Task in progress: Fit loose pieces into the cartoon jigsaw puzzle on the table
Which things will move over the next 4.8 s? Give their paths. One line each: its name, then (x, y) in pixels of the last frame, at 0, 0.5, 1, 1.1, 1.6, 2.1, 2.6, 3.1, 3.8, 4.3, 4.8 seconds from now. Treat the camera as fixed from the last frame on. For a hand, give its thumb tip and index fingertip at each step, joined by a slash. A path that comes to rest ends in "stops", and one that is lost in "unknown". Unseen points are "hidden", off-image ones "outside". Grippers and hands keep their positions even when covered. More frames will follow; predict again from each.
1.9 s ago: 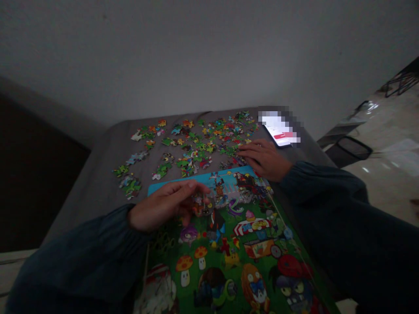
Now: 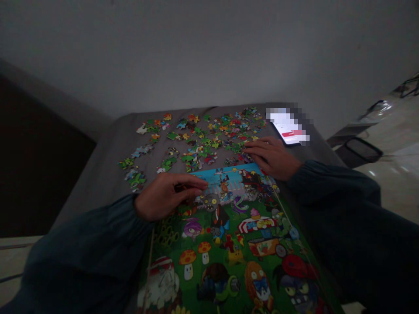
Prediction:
orange and grey puzzle piece: (198, 197) (194, 196) (193, 197) (193, 197) (198, 198) (203, 198) (198, 195) (191, 202) (179, 215) (185, 205) (186, 192)
left hand: (205, 192)/(207, 188) (202, 187)/(199, 177) (196, 194)/(199, 182) (195, 194)/(198, 182) (205, 196)/(208, 188) (206, 197)/(209, 193) (204, 201)/(206, 186) (187, 184)/(195, 162) (182, 218)/(173, 218) (182, 202)/(173, 211) (186, 198)/(182, 192)

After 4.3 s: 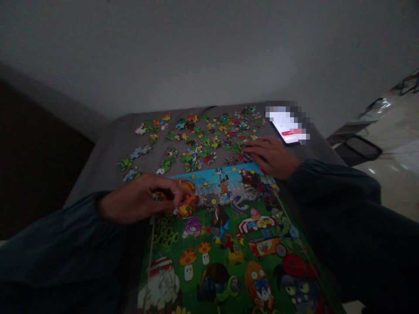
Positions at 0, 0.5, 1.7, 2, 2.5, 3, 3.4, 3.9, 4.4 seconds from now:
orange and grey puzzle piece: (184, 206) (185, 193) (189, 197) (189, 196) (188, 194) stops
left hand: (181, 202)/(173, 212) (186, 198)/(182, 192) (188, 197)/(196, 198) (187, 195)/(196, 196) (186, 185)/(194, 190) (185, 175)/(181, 177) (187, 181)/(185, 182) (194, 185)/(193, 188) (194, 184)/(194, 188)

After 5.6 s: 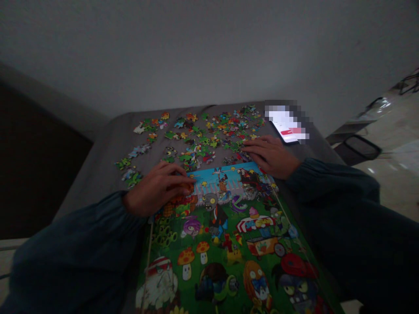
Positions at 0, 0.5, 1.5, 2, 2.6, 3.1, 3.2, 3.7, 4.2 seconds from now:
left hand: (190, 189)/(197, 183) (189, 190)/(198, 187) (184, 190)/(200, 192) (201, 209)/(200, 192) (194, 192)/(199, 177) (188, 189)/(194, 171) (187, 192)/(193, 170) (186, 191)/(191, 170) (187, 188)/(194, 174)

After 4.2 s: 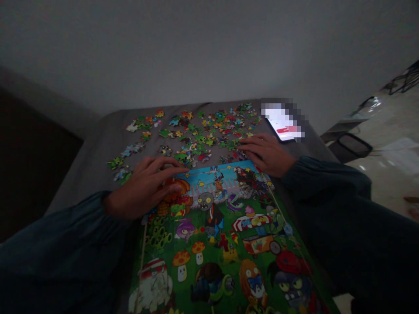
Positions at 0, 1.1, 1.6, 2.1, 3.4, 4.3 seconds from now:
left hand: (181, 188)/(190, 173) (194, 203)/(203, 185) (187, 193)/(197, 176) (188, 197)/(199, 174) (178, 180)/(186, 167) (225, 266)/(219, 235)
right hand: (246, 152)/(236, 149) (246, 153)/(236, 149) (246, 153)/(235, 149) (245, 151)/(236, 148) (239, 249)/(217, 227) (224, 243)/(223, 251)

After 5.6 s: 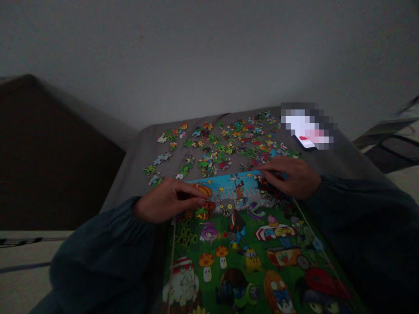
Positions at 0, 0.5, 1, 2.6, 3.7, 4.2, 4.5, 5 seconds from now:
left hand: (205, 204)/(210, 204) (208, 205)/(210, 206) (210, 215)/(210, 191) (169, 160)/(165, 154) (198, 146)/(195, 141) (197, 135)/(201, 130) unknown
right hand: (264, 172)/(254, 172) (262, 177)/(253, 175) (262, 177)/(253, 176) (260, 174)/(250, 173) (258, 171)/(249, 171) stops

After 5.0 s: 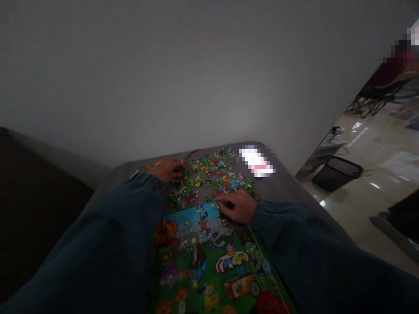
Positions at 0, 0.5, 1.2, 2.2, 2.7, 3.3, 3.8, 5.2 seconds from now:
green puzzle piece: (179, 174) (177, 187) (184, 253) (209, 265) (225, 263) (229, 264) (227, 274) (221, 284)
left hand: (185, 174)/(185, 170) (180, 187)/(183, 182) (181, 247)/(192, 248) (195, 253)/(197, 260) (188, 248)/(193, 245) (187, 249)/(194, 246) (186, 250)/(195, 247) (184, 251)/(194, 250)
right hand: (218, 203)/(212, 202) (219, 204)/(213, 202) (221, 207)/(216, 205) (215, 268)/(211, 268) (223, 274)/(228, 275) (231, 272)/(244, 279) (229, 293)/(226, 272) (231, 287)/(211, 284)

